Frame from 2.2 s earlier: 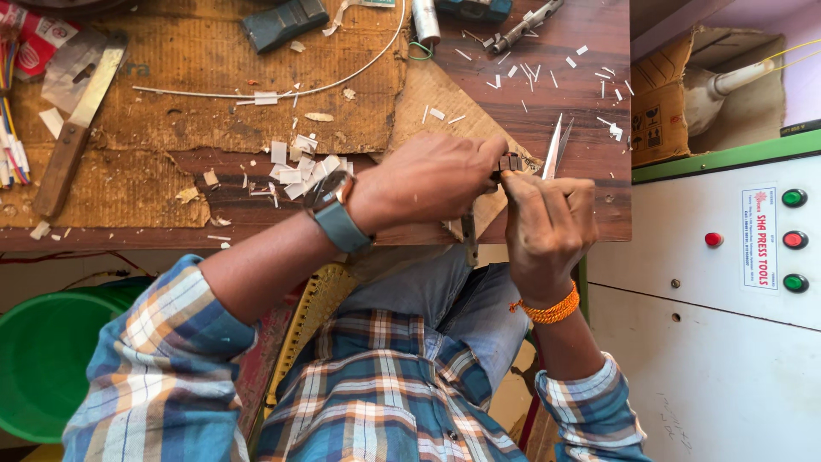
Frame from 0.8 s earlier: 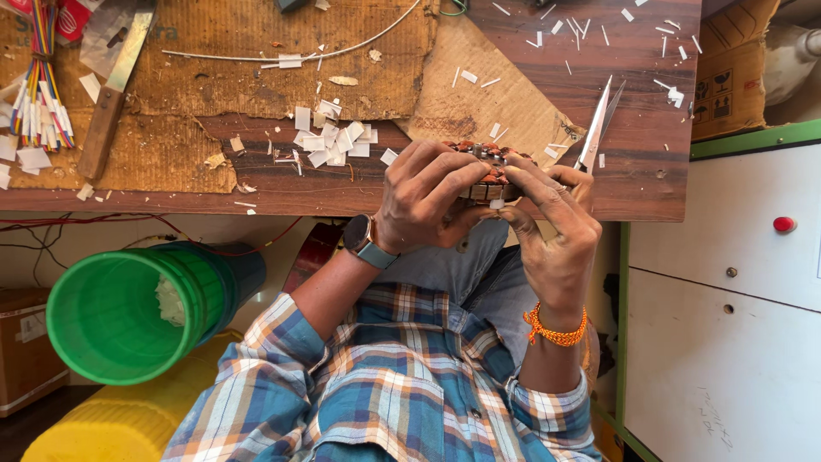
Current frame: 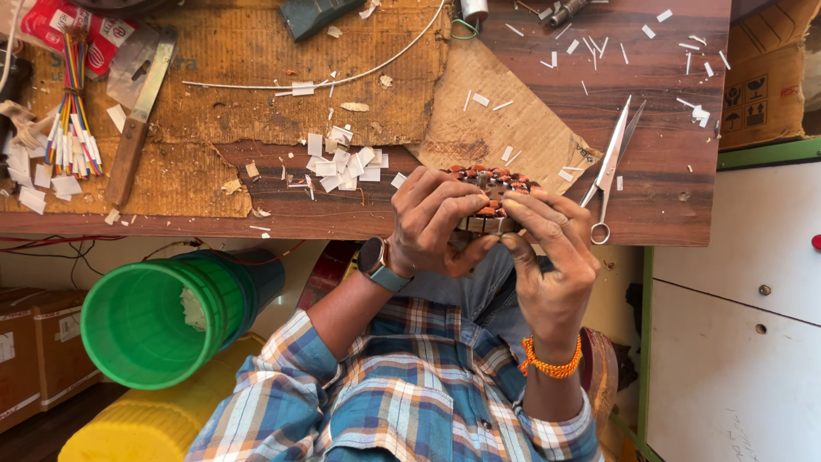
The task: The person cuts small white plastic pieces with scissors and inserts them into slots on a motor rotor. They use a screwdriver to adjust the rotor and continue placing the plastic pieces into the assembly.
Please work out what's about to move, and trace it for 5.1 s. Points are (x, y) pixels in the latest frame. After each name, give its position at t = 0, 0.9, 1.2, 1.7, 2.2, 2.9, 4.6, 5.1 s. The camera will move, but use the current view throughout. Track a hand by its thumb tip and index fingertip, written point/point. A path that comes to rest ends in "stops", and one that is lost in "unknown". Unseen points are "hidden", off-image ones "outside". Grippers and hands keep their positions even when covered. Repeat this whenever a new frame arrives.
copper-wound motor rotor with shaft: (488, 199) (494, 165) (486, 178) (520, 157) (535, 134) (543, 128) (467, 140) (511, 123)
left hand: (501, 233)/(480, 199) (490, 232)/(487, 161) (480, 208)/(496, 113) (550, 215)/(546, 100) (534, 196)/(588, 125) (558, 198)/(622, 116) (495, 154)/(512, 93) (484, 165)/(550, 98)
right hand: (496, 228)/(509, 199) (532, 156)/(543, 109) (519, 139)/(505, 111) (584, 183)/(571, 180) (601, 195)/(589, 195) (599, 206)/(581, 195) outside unknown

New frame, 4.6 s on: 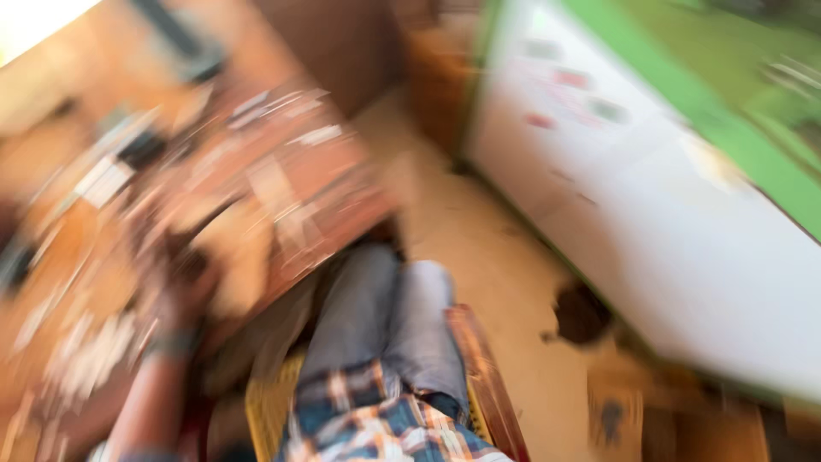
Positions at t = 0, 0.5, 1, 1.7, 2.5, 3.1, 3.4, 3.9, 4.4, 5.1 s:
copper-wound motor rotor with shaft: (190, 269) (186, 241) (156, 279) (177, 305) (178, 297) (177, 288) (178, 293) (198, 311) (202, 311) (172, 304)
green-handled screwdriver: hidden hidden hidden (238, 344) (181, 320) (194, 318) (191, 297) (274, 285) (275, 307) (258, 313)
left hand: (234, 258)/(191, 219) (204, 278)/(189, 210) (167, 299)/(142, 268) (185, 324)/(155, 283) (185, 315)/(162, 285) (184, 306)/(166, 272) (184, 308)/(170, 274) (197, 332)/(194, 295) (192, 337)/(193, 293) (238, 335)/(137, 274)

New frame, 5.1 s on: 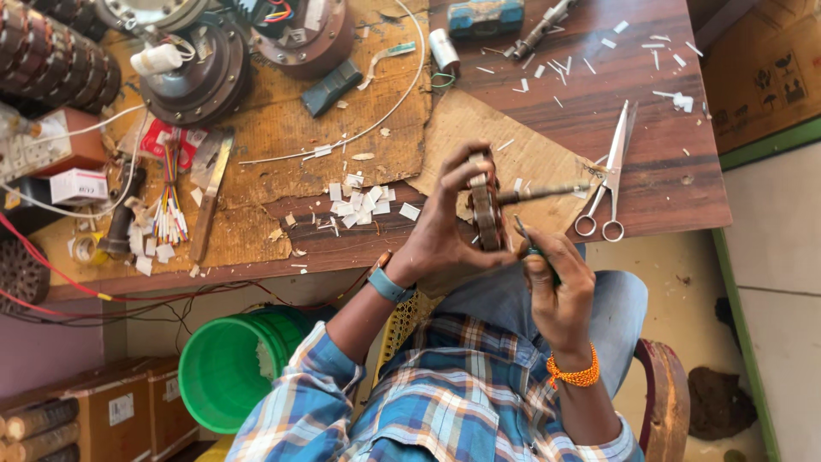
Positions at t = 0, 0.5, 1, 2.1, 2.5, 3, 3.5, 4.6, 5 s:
copper-wound motor rotor with shaft: (485, 201) (471, 178) (488, 180) (477, 177) (475, 173) (492, 164) (520, 156) (502, 150) (504, 151)
green-handled screwdriver: (536, 250) (526, 260) (530, 250) (527, 245) (510, 206) (606, 273) (635, 275) (623, 332) (630, 321)
left hand: (513, 260)/(485, 160) (501, 239)/(464, 135) (512, 240)/(502, 143) (488, 234)/(499, 143) (506, 211)/(481, 137) (496, 205)/(502, 111) (515, 185)/(522, 138) (500, 178)/(489, 146) (507, 187)/(503, 144)
right hand: (527, 251)/(526, 227) (506, 256)/(515, 228) (511, 245)/(517, 215) (511, 232)/(510, 201) (505, 239)/(513, 194) (594, 275)/(615, 241) (615, 288)/(636, 250) (622, 334)/(626, 315) (630, 325)/(634, 307)

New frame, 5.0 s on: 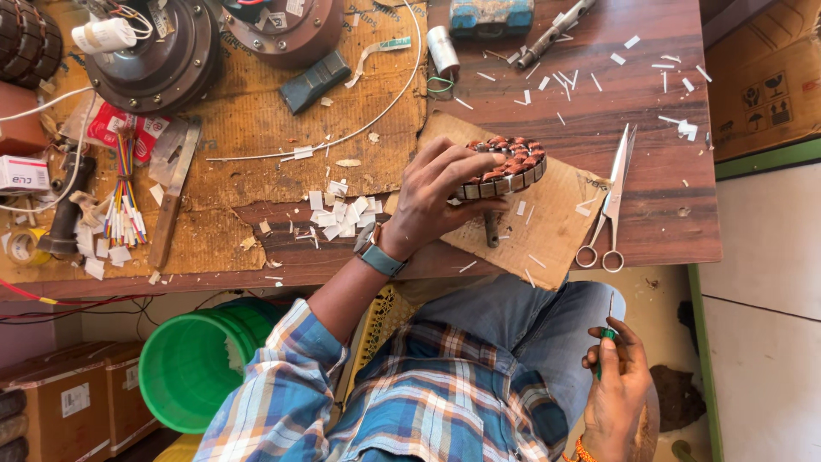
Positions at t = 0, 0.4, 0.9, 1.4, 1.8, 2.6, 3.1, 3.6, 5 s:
copper-wound motor rotor with shaft: (500, 168) (507, 169) (509, 176) (491, 180) (491, 178) (501, 180) (503, 179) (492, 178) (543, 191)
green-handled screwdriver: (607, 336) (618, 334) (634, 282) (667, 350) (582, 277) (565, 262) (543, 279) (649, 293) (618, 316)
left hand: (501, 205)/(500, 163) (495, 207)/(507, 172) (490, 199)/(513, 163) (470, 210)/(503, 159) (475, 204)/(505, 173) (483, 206)/(521, 175) (488, 204)/(525, 175) (490, 216)/(502, 171) (528, 195)/(553, 177)
right hand: (606, 340)/(611, 322) (622, 338)/(628, 319) (643, 275)/(663, 254) (671, 342)/(665, 315) (571, 262)/(608, 232) (540, 239)/(568, 232) (528, 242)/(552, 241) (662, 248)/(676, 250) (633, 270)/(657, 242)

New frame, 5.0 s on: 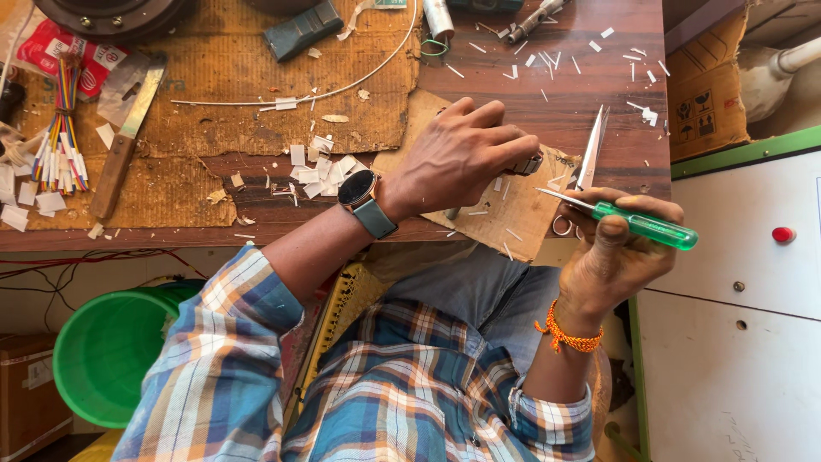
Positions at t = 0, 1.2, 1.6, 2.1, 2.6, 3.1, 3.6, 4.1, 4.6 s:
copper-wound motor rotor with shaft: (521, 162) (515, 156) (517, 155) (512, 150) (462, 128) stops
green-handled screwdriver: (629, 221) (591, 218) (586, 222) (648, 200) (476, 49) stops
small white plastic piece: hidden hidden hidden hidden hidden hidden (322, 201) (316, 214) (268, 147)
left hand: (509, 161)/(535, 143) (497, 163)/(516, 144) (499, 159)/(515, 142) (498, 171)/(515, 137) (428, 150)/(413, 73) (303, 146)/(286, 134) (305, 181)/(279, 172) (319, 240)/(312, 210) (266, 149)/(242, 139)
right hand: (612, 219)/(627, 201) (570, 199)/(593, 191) (562, 194)/(588, 196) (641, 172)/(647, 169) (605, 111)/(606, 109) (655, 242)/(644, 237) (584, 248)/(574, 256) (591, 268)/(574, 271) (613, 282)/(587, 278)

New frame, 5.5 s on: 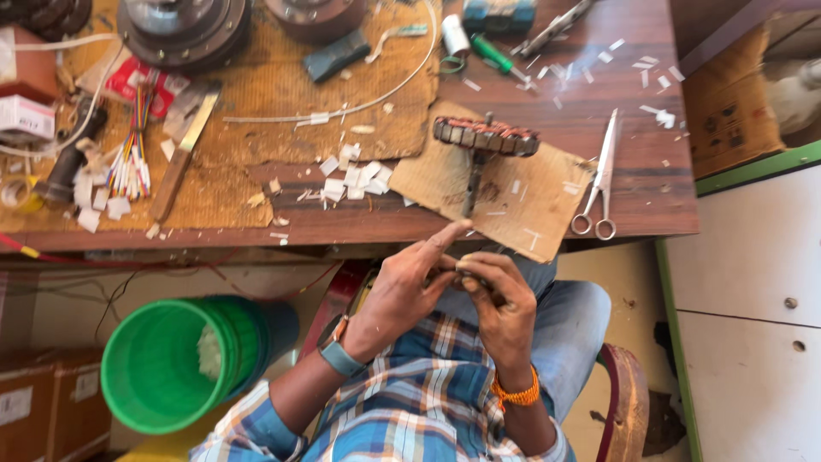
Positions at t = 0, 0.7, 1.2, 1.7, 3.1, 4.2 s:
steel scissors: (602, 180) (602, 180) (601, 175) (662, 276) (531, 267) (497, 294)
small white plastic piece: hidden (488, 275) (535, 262) (546, 205) (516, 222) (502, 235)
left hand: (455, 276)/(464, 230) (481, 282)/(488, 266) (531, 266)/(534, 257) (544, 211)/(551, 197) (511, 217)/(515, 212) (502, 224)/(503, 224)
right hand: (467, 276)/(464, 263) (503, 275)/(507, 271) (591, 221)/(609, 214) (582, 288)/(593, 256) (487, 324)/(492, 275) (471, 361)/(463, 306)

